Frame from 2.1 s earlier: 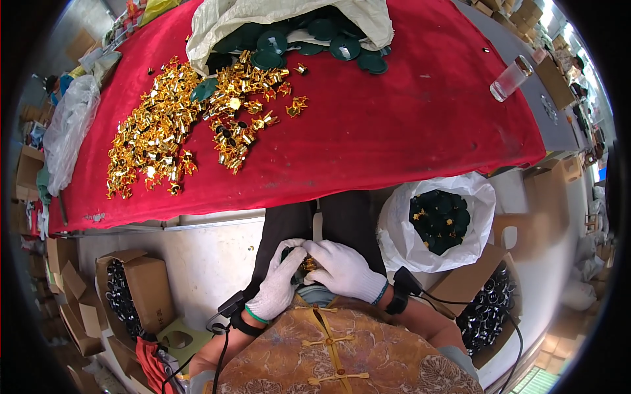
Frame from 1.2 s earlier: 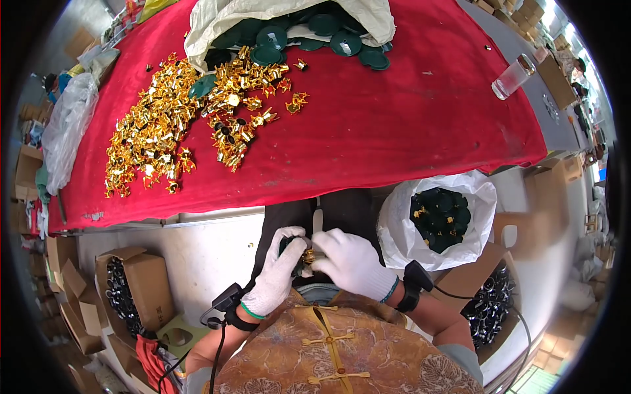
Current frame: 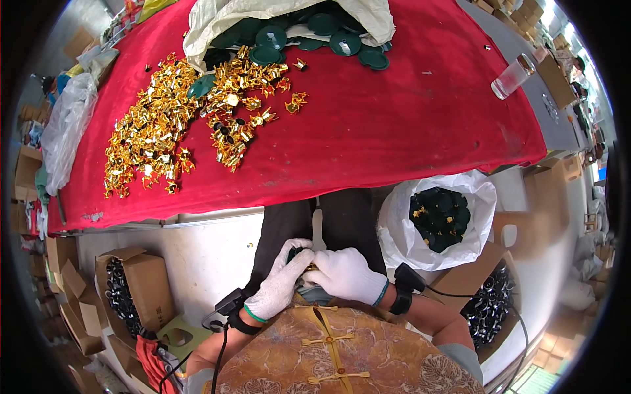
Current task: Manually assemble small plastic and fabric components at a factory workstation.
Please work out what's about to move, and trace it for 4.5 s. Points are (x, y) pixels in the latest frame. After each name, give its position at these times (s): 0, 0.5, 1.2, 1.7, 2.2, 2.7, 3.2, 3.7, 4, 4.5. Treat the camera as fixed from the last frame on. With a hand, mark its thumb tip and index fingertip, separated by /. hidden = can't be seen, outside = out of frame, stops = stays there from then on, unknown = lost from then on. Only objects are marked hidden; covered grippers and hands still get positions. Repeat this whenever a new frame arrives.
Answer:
dark green round plastic discs: (295, 257) (297, 255) (297, 255) (293, 247) (303, 259) (292, 262) (289, 248) (302, 266) (288, 251) (304, 273)
left hand: (308, 253)/(313, 246) (311, 255)/(313, 245) (312, 256)/(313, 245) (305, 241)/(310, 233) (315, 259)/(312, 240) (295, 240)/(301, 236) (307, 250)/(303, 237) (316, 264)/(314, 248) (301, 246)/(301, 237) (318, 277)/(316, 259)
right hand: (304, 276)/(318, 265) (308, 263)/(315, 264) (308, 260)/(314, 257) (303, 264)/(312, 247) (312, 253)/(311, 266) (300, 271)/(306, 248) (306, 258)/(312, 252) (314, 251)/(313, 269) (304, 270)/(311, 248) (313, 267)/(314, 279)

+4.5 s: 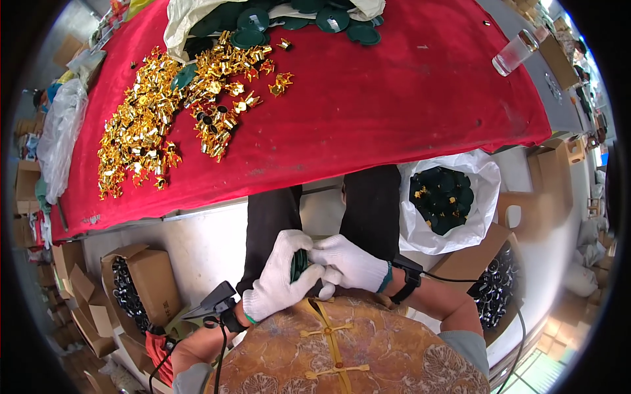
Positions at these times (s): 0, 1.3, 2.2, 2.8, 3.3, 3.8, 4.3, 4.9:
dark green round plastic discs: (299, 263) (289, 252) (297, 258) (287, 251) (284, 249) (297, 261) (287, 248) (288, 250)
left hand: (313, 266)/(309, 247) (302, 252)/(303, 237) (312, 259)/(309, 242) (304, 254)/(302, 239) (297, 244)/(297, 232) (311, 267)/(309, 241) (299, 249)/(300, 235) (309, 257)/(303, 237)
right hand: (309, 255)/(310, 268) (303, 257)/(309, 261) (306, 249)/(309, 266) (301, 255)/(312, 269) (302, 260)/(305, 244) (310, 244)/(312, 267) (299, 264)/(310, 249) (302, 250)/(305, 250)

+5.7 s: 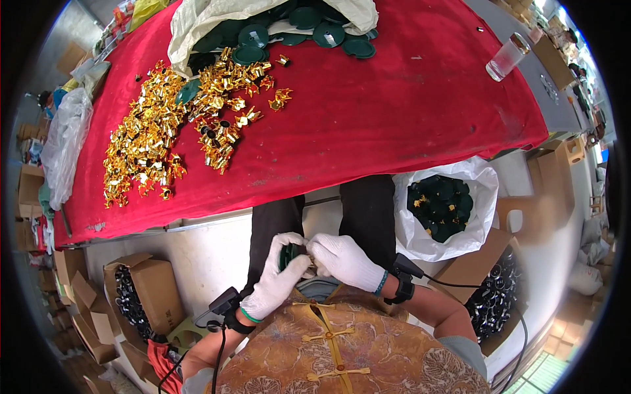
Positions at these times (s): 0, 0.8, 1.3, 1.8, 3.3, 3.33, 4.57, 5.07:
right hand: (308, 248)/(311, 258) (302, 265)/(312, 263) (299, 266)/(301, 245) (299, 268)/(306, 257) (299, 258)/(304, 242) (299, 258)/(304, 242) (305, 257)/(305, 244) (305, 257)/(305, 244)

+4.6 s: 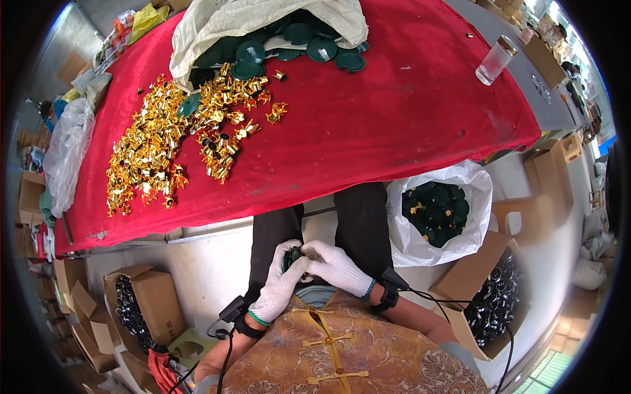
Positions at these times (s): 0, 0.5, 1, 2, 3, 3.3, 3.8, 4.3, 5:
dark green round plastic discs: (291, 259) (291, 258) (291, 259) (285, 261) (285, 264) (281, 263) (276, 262) (287, 246) (277, 243)
gold crown-shaped piece: (311, 257) (311, 256) (311, 256) (301, 259) (300, 265) (297, 264) (286, 260) (292, 242) (291, 244)
left hand: (305, 260)/(302, 246) (305, 260)/(302, 245) (306, 261)/(303, 246) (291, 257)/(293, 241) (290, 263)/(294, 244) (287, 261)/(292, 243) (274, 258)/(284, 239) (264, 229)/(296, 220) (260, 229)/(284, 218)
right hand: (304, 264)/(303, 252) (303, 264)/(303, 252) (304, 264)/(303, 252) (302, 250)/(303, 243) (208, 339)/(175, 305) (205, 318)/(177, 284) (222, 318)/(195, 280) (241, 318)/(214, 277) (299, 255)/(299, 234)

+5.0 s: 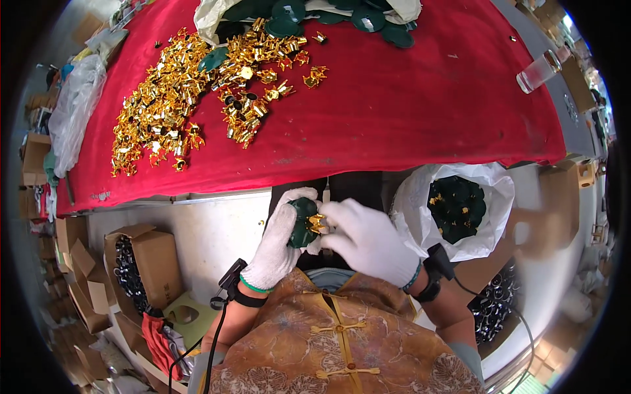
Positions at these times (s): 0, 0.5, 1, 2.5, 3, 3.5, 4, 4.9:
dark green round plastic discs: (302, 222) (306, 235) (303, 224) hidden (301, 225) (303, 234) (302, 237) (313, 245)
gold crown-shaped piece: (317, 224) (319, 238) (319, 235) hidden hidden hidden hidden hidden
gold crown-shaped piece: (319, 73) (319, 73) (319, 73) (325, 76) (303, 214) (321, 227) (322, 225) (322, 239)
left hand: (285, 205)/(311, 193) (295, 214)/(319, 210) (311, 227)/(318, 219) unknown
right hand: (324, 237)/(326, 214) (314, 249)/(316, 226) (322, 232)/(323, 250) (339, 85)/(325, 74) (319, 216)/(291, 201) (324, 233)/(306, 199) (323, 235)/(315, 215) (325, 246)/(316, 223)

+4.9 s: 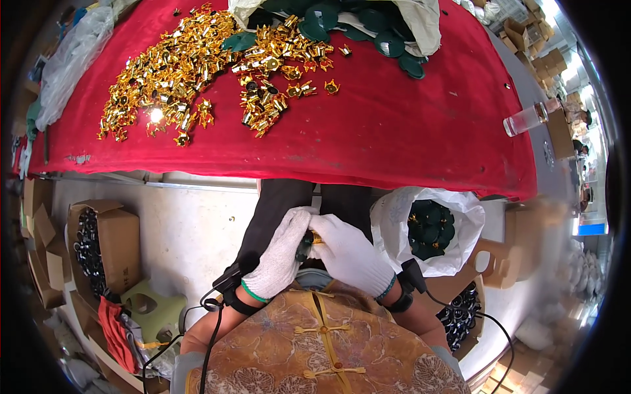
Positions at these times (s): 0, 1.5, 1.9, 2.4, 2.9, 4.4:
left hand: (300, 213)/(317, 213) (312, 234)/(318, 219) (306, 220)/(314, 214) (301, 217)/(319, 216) (296, 213)/(313, 214) (298, 220)/(308, 222)
right hand: (315, 247)/(310, 223) (314, 251)/(312, 230) (322, 239)/(322, 226) (311, 249)/(313, 231) (311, 247)/(308, 230) (301, 247)/(302, 236)

